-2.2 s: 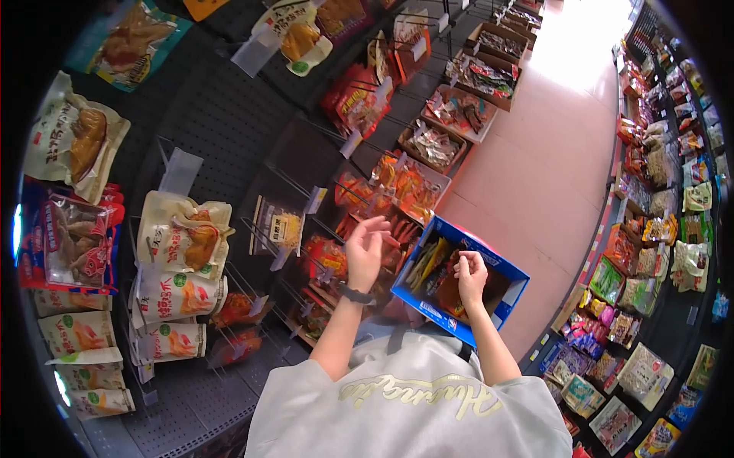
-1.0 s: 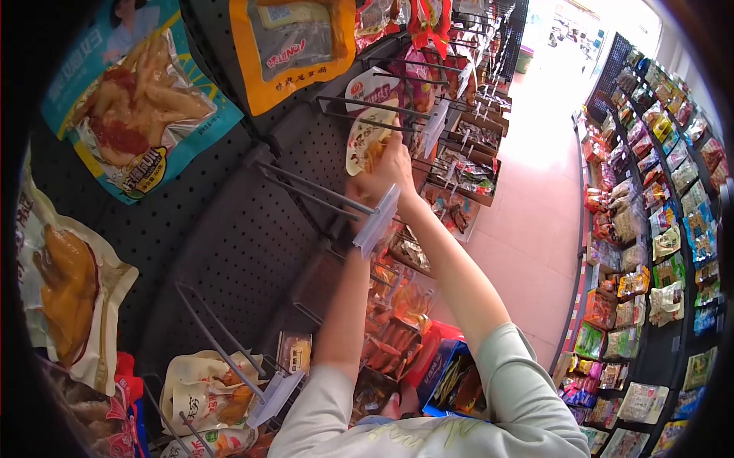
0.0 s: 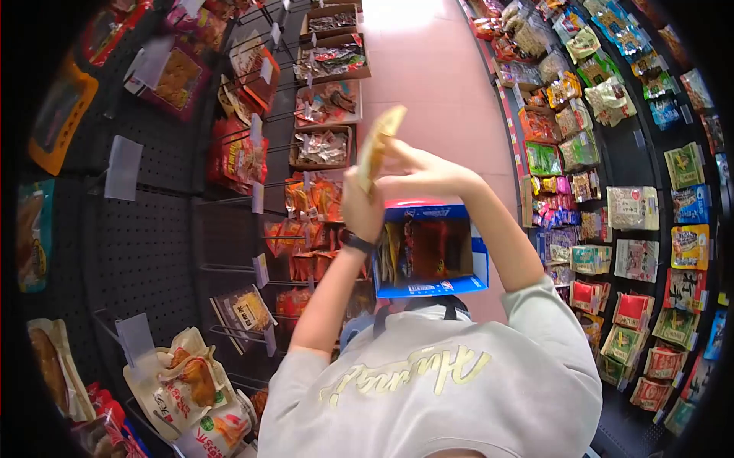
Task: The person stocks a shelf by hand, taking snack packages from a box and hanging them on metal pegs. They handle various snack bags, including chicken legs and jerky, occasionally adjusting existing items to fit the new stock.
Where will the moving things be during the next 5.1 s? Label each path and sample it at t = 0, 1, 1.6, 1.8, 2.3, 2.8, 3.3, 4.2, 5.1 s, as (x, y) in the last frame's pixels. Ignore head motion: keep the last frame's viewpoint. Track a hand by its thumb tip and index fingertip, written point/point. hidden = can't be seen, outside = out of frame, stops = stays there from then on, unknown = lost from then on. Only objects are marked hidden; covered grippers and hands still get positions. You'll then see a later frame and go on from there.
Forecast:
cream chicken snack pouch: (378, 147) (440, 250) (431, 258) (431, 258) (431, 258) (431, 258) (431, 258) (431, 258) hidden
red jerky bag: (242, 155) (242, 155) (242, 155) (242, 155) (239, 156) (235, 158) (231, 160) (480, 229) (434, 244)
left hand: (371, 186)/(362, 171) (437, 252)/(436, 254) (356, 232)/(356, 218) (254, 210)/(251, 196) (236, 165)/(228, 164) (249, 159)/(250, 159) (260, 159)/(264, 154) (483, 273)/(468, 230) (427, 257)/(420, 250)
right hand: (381, 185)/(379, 145) (427, 265)/(425, 259) (379, 210)/(376, 203) (298, 173)/(291, 165) (231, 159)/(240, 156) (246, 150)/(257, 152) (263, 145)/(270, 153) (486, 249)/(477, 244) (433, 272)/(435, 268)

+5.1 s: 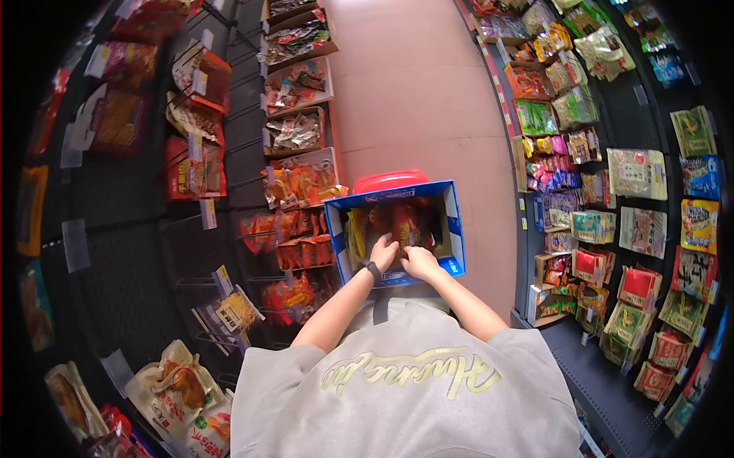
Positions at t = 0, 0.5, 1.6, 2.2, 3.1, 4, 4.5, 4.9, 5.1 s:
red jerky bag: (196, 171) (196, 171) (184, 173) (280, 137) (456, 236) (394, 229) hidden hidden hidden
left hand: (396, 242)/(391, 234) (254, 218)/(253, 202) (188, 182)/(190, 183) (248, 171)/(249, 169) (443, 269)/(444, 231) (348, 252)/(344, 238) (169, 217)/(158, 208) (172, 194)/(162, 192) (176, 195)/(168, 192)
right hand: (403, 260)/(406, 254) (290, 223)/(295, 227) (180, 171)/(194, 170) (256, 148)/(266, 152) (461, 260)/(461, 246) (351, 251)/(351, 241) (169, 210)/(166, 207) (187, 186)/(173, 177) (175, 187)/(172, 180)

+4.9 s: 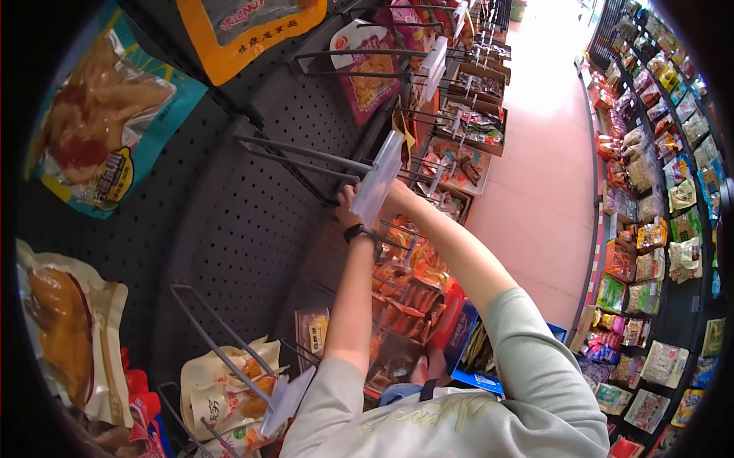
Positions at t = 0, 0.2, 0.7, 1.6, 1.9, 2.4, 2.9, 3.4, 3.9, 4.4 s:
red jerky bag: hidden hidden hidden (380, 187) (435, 216) (518, 274) (582, 355) (574, 375) (560, 366) (547, 363)
red jerky bag: hidden hidden hidden hidden (423, 209) (481, 235) (567, 316) (564, 354) (563, 361) (539, 362)
left hand: (372, 197)/(361, 186) (370, 200)/(362, 189) (372, 191)/(356, 184) (374, 184)/(371, 182) (421, 200)/(419, 195) (480, 236)/(475, 227) (547, 337)/(554, 322) (548, 369)/(559, 359) (554, 374)/(559, 366) (530, 376)/(532, 369)
right hand: (369, 196)/(361, 176) (371, 191)/(371, 181) (378, 192)/(379, 188) (434, 216)/(435, 216) (451, 245)/(454, 241) (554, 305)/(551, 297) (593, 386)/(595, 378) (579, 403)/(583, 398) (562, 390)/(568, 382) (553, 382)/(555, 376)

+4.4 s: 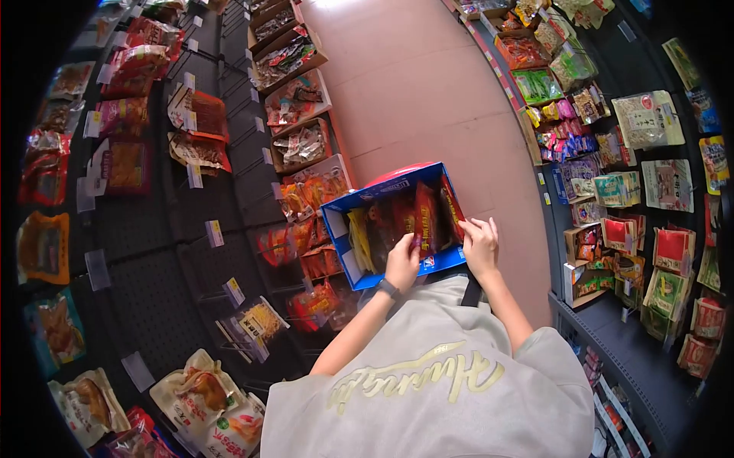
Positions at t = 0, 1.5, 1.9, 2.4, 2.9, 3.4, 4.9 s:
red jerky bag: (452, 211) (420, 214) (420, 214) hidden hidden hidden hidden
red jerky bag: (427, 220) (400, 220) (400, 220) hidden hidden hidden hidden
cream chicken leg pouch: hidden (373, 232) (366, 243) (352, 240) (297, 298) (209, 332) (163, 323)
left hand: (416, 244)/(415, 235) (367, 258)/(363, 248) (362, 249)/(359, 247) (355, 263)/(355, 256) (271, 333)/(266, 328) (188, 367)/(186, 361) (145, 372)/(147, 368)
right hand: (467, 230)/(463, 222) (367, 239)/(360, 233) (353, 236)/(352, 235) (344, 244)/(344, 242) (275, 291)/(274, 296) (172, 341)/(158, 320) (141, 330)/(139, 322)

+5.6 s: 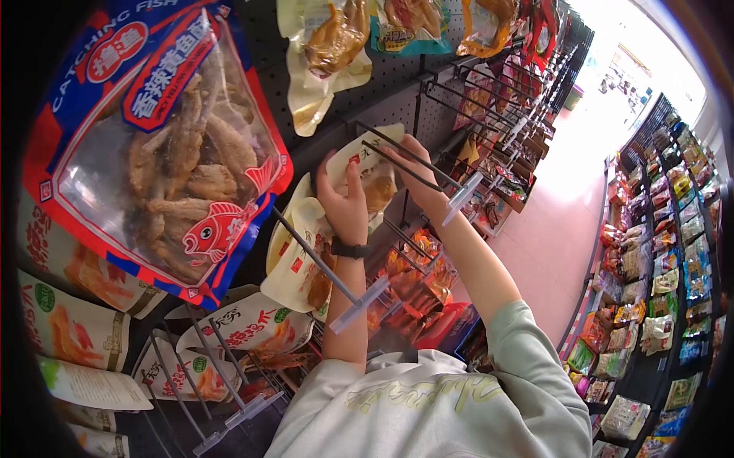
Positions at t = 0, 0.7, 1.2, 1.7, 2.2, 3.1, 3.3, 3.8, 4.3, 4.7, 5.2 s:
cream chicken leg pouch: hidden hidden hidden hidden hidden (517, 322) (523, 328) (456, 276) (436, 218) stops
left hand: (351, 162)/(335, 155) (453, 286)/(447, 268) (547, 327)/(548, 345) (507, 323)/(505, 317) (479, 343)/(473, 323) (506, 331)/(508, 328) (514, 323)/(511, 321) (451, 283)/(445, 276) (431, 232)/(424, 223) stops
right hand: (384, 146)/(384, 137) (518, 325)/(515, 321) (483, 325)/(483, 314) (482, 324)/(483, 322) (476, 323)/(475, 320) (534, 321)/(538, 320) (545, 312)/(549, 307) (476, 258)/(471, 255) (449, 199)/(445, 197) stops

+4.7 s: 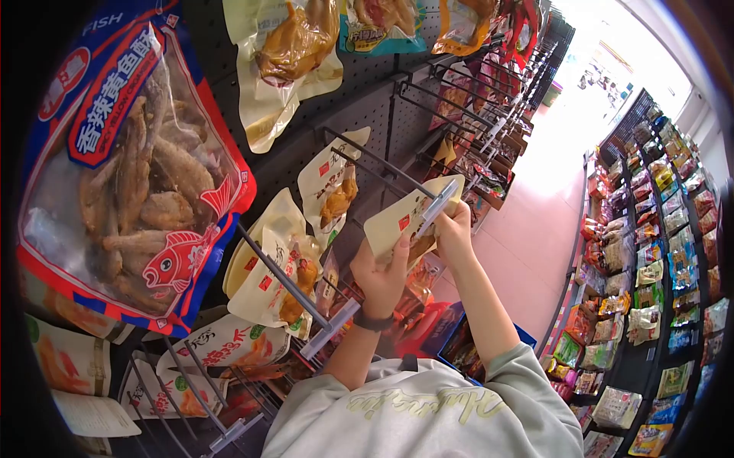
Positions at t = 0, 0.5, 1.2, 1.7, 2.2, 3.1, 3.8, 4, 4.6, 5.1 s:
cream chicken leg pouch: (413, 222) (415, 223) (410, 234) (365, 199) (341, 187) (333, 188) stops
cream chicken leg pouch: hidden hidden hidden hidden hidden hidden (467, 330) (460, 327) (493, 318) (541, 318)
left hand: (404, 239)/(394, 226) (403, 240)/(396, 229) (402, 235)/(398, 225) (352, 196)/(344, 190) (362, 236)/(320, 222) (464, 337)/(471, 325) (465, 338)/(467, 333) (456, 338)/(454, 335) (478, 334)/(489, 322) (532, 312)/(542, 306)
right hand: (424, 205)/(424, 202) (422, 203)/(422, 203) (422, 203)/(419, 203) (370, 166)/(370, 163) (398, 204)/(408, 178) (486, 323)/(484, 318) (468, 334)/(462, 327) (465, 334)/(461, 329) (504, 327)/(504, 325) (537, 316)/(540, 310)

